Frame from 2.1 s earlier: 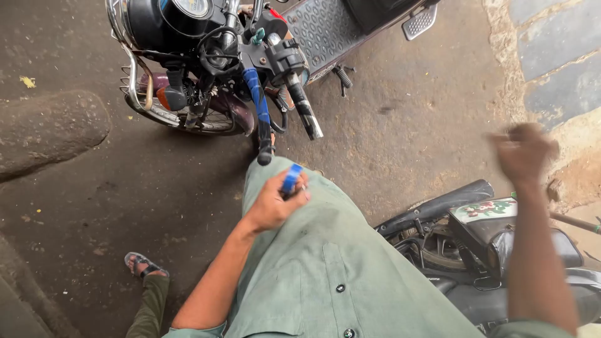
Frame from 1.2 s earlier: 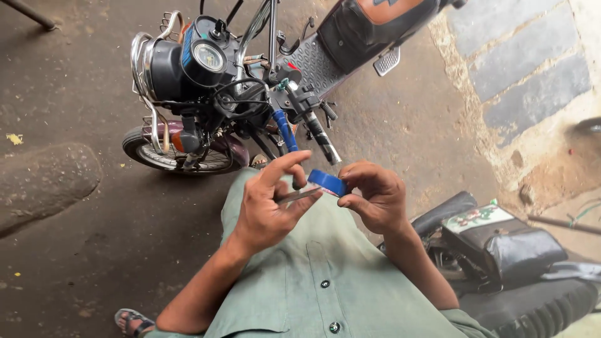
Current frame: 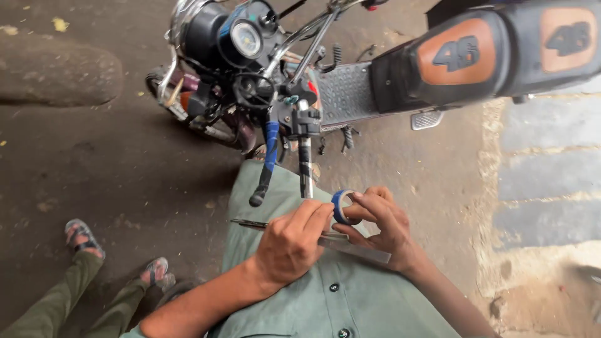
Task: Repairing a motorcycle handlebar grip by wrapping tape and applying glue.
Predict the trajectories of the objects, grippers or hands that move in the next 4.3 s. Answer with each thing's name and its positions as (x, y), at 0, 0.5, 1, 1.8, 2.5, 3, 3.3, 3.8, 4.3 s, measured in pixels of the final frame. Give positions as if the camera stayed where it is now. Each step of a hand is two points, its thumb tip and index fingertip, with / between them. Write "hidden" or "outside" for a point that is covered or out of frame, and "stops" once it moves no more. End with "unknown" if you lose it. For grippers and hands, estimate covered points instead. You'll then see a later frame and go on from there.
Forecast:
blue tape roll: (347, 207) (369, 226) (388, 232) (373, 221) (361, 222) (364, 220) (376, 221) (373, 225) (371, 208)
flat metal file and thin tool: (315, 238) (324, 250) (350, 248) (336, 251) (323, 251) (335, 240) (319, 247) (337, 246) (299, 230)
left hand: (319, 227)/(330, 205) (356, 237)/(340, 226) (387, 256)/(382, 231) (371, 243)/(366, 224) (341, 234)/(349, 220) (352, 232)/(346, 223) (349, 241)/(346, 227) (352, 234)/(359, 226) (330, 228)/(320, 208)
right hand: (334, 229)/(355, 193) (385, 217)/(367, 174) (399, 223)/(375, 187) (383, 213)/(374, 181) (369, 215)/(357, 178) (369, 212)/(357, 175) (389, 211)/(376, 176) (378, 210)/(367, 172) (387, 211)/(381, 173)

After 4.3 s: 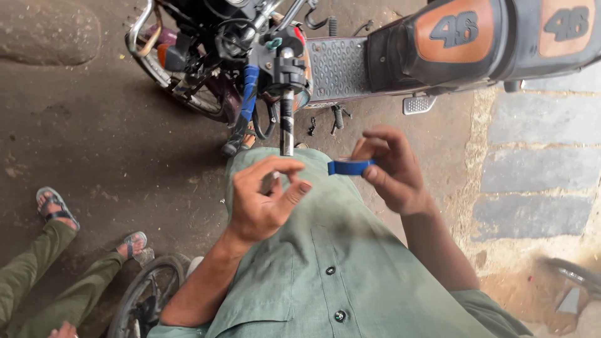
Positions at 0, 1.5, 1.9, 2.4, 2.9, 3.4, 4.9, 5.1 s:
blue tape roll: (353, 167) (291, 193) (328, 172) (307, 139) hidden hidden (271, 128) (309, 127)
flat metal file and thin tool: (274, 183) (275, 177) (263, 180) (244, 167) (251, 169) (262, 177) (227, 156) (248, 147)
left hand: (308, 183)/(299, 162) (291, 191)/(284, 187) (286, 178)/(281, 175) (265, 146)/(264, 140) (270, 148)/(274, 140) (275, 156)/(273, 140) (244, 144)/(257, 133) (271, 141)/(279, 134)
right hand: (369, 170)/(366, 130) (299, 208)/(293, 173) (324, 178)/(316, 164) (307, 153)/(296, 143) (315, 157)/(296, 144) (309, 157)/(294, 139) (281, 136)/(281, 112) (318, 132)/(312, 114)

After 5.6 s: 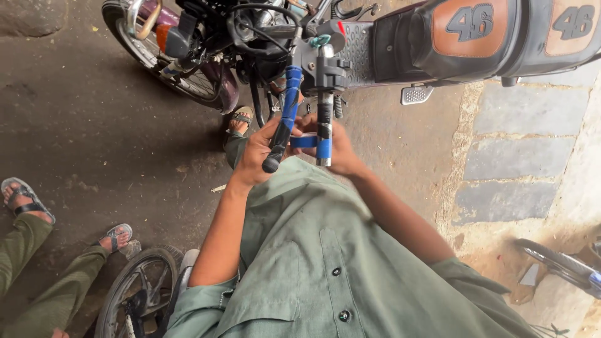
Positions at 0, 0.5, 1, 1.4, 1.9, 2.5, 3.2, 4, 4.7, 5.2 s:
blue tape roll: (302, 141) (299, 142) (343, 127) (299, 128) (322, 123) (301, 132) (345, 110) (294, 129) (350, 101) (283, 114)
flat metal file and thin tool: (267, 154) (259, 157) (292, 148) (277, 152) (252, 158) (257, 145) (262, 131) (267, 142) hidden hidden
left hand: (296, 151)/(299, 133) (290, 156)/(284, 139) (322, 145)/(315, 118) (305, 131)/(304, 118) (293, 140)/(282, 128) (310, 134)/(299, 108) (299, 138)/(289, 125) (290, 132)/(283, 123) (322, 136)/(314, 107) (279, 121)/(279, 109)
right hand: (304, 149)/(307, 125) (306, 150)/(297, 133) (338, 136)/(342, 121) (338, 142)/(341, 121) (331, 131)/(322, 108) (320, 136)/(321, 110) (351, 116)/(352, 84) (316, 140)/(320, 114) (350, 108)/(369, 81) (338, 129)/(341, 119)

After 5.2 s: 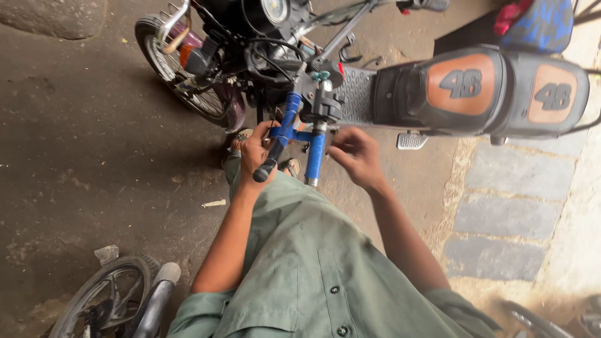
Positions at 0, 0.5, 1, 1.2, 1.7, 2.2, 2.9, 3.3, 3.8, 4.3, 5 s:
blue tape roll: (284, 134) (295, 137) (300, 137) (300, 138) (343, 125) (300, 131) (294, 145) (347, 148) (294, 143) (304, 145) (293, 150)
left hand: (279, 139)/(281, 129) (292, 145)/(284, 122) (299, 144)/(301, 145) (296, 153)/(297, 150) (288, 147)/(298, 142) (298, 137)/(291, 123) (291, 157)/(280, 146) (294, 155)/(292, 149) (291, 144)/(290, 136) (285, 167)/(273, 149) (294, 154)/(294, 145)
right hand: (332, 155)/(336, 147) (304, 147)/(306, 114) (306, 147)/(297, 133) (309, 146)/(297, 128) (347, 133)/(347, 117) (304, 140)/(305, 131) (299, 151)/(293, 132) (344, 154)/(353, 153) (325, 157)/(329, 134) (307, 158)/(314, 137) (324, 170)/(330, 143)

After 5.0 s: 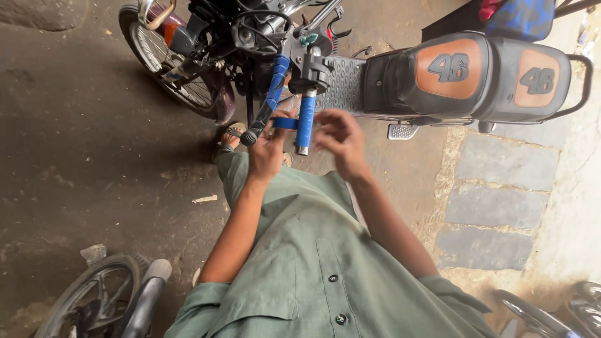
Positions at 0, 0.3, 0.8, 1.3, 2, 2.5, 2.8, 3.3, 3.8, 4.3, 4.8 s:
blue tape roll: (285, 123) (277, 128) (318, 138) (280, 142) (304, 142) (296, 157) (320, 152) (279, 147) (321, 147) (314, 133) (282, 141)
flat metal file and thin tool: hidden hidden hidden (272, 138) (283, 155) (250, 187) (266, 172) (243, 169) (265, 165) (285, 144) (259, 153)
left hand: (287, 126)/(287, 118) (273, 127)/(271, 126) (303, 148)/(299, 138) (277, 144)/(267, 133) (302, 151)/(297, 137) (276, 164)/(277, 143) (291, 163)/(279, 151) (270, 151)/(269, 131) (291, 154)/(278, 142) (308, 145)/(301, 127) (280, 146)/(267, 135)
right hand: (317, 141)/(323, 114) (290, 142)/(289, 110) (310, 151)/(322, 132) (313, 152)/(316, 129) (305, 153)/(310, 137) (302, 174)/(290, 125) (318, 164)/(327, 134) (322, 163)/(331, 144) (332, 152)/(334, 119) (314, 135)/(318, 122) (297, 159)/(295, 117)

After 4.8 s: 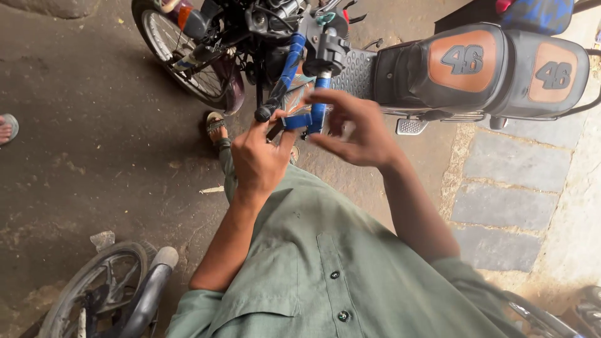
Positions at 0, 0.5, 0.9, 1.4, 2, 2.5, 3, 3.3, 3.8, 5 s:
blue tape roll: (297, 120) (344, 114) (295, 105) (341, 95) (296, 103) (340, 82) (303, 92) (302, 93) (333, 96) (324, 95)
flat metal file and thin tool: (274, 131) (277, 119) (279, 110) (280, 110) (280, 111) (277, 112) (274, 113) hidden hidden hidden
left hand: (295, 125)/(282, 113) (311, 127)/(308, 110) (292, 102)/(282, 93) (297, 113)/(280, 103) (295, 102)/(281, 91) (299, 113)/(290, 101) (305, 93)/(300, 83) (297, 100)/(283, 95) (318, 108)/(312, 92) (313, 103)/(310, 90)
right hand: (312, 139)/(311, 95) (348, 121)/(352, 104) (339, 131)/(343, 114) (350, 98)/(354, 61) (342, 114)/(342, 99) (344, 89)/(358, 52) (338, 113)/(345, 91) (308, 101)/(307, 67) (327, 107)/(337, 88) (310, 104)/(319, 91)

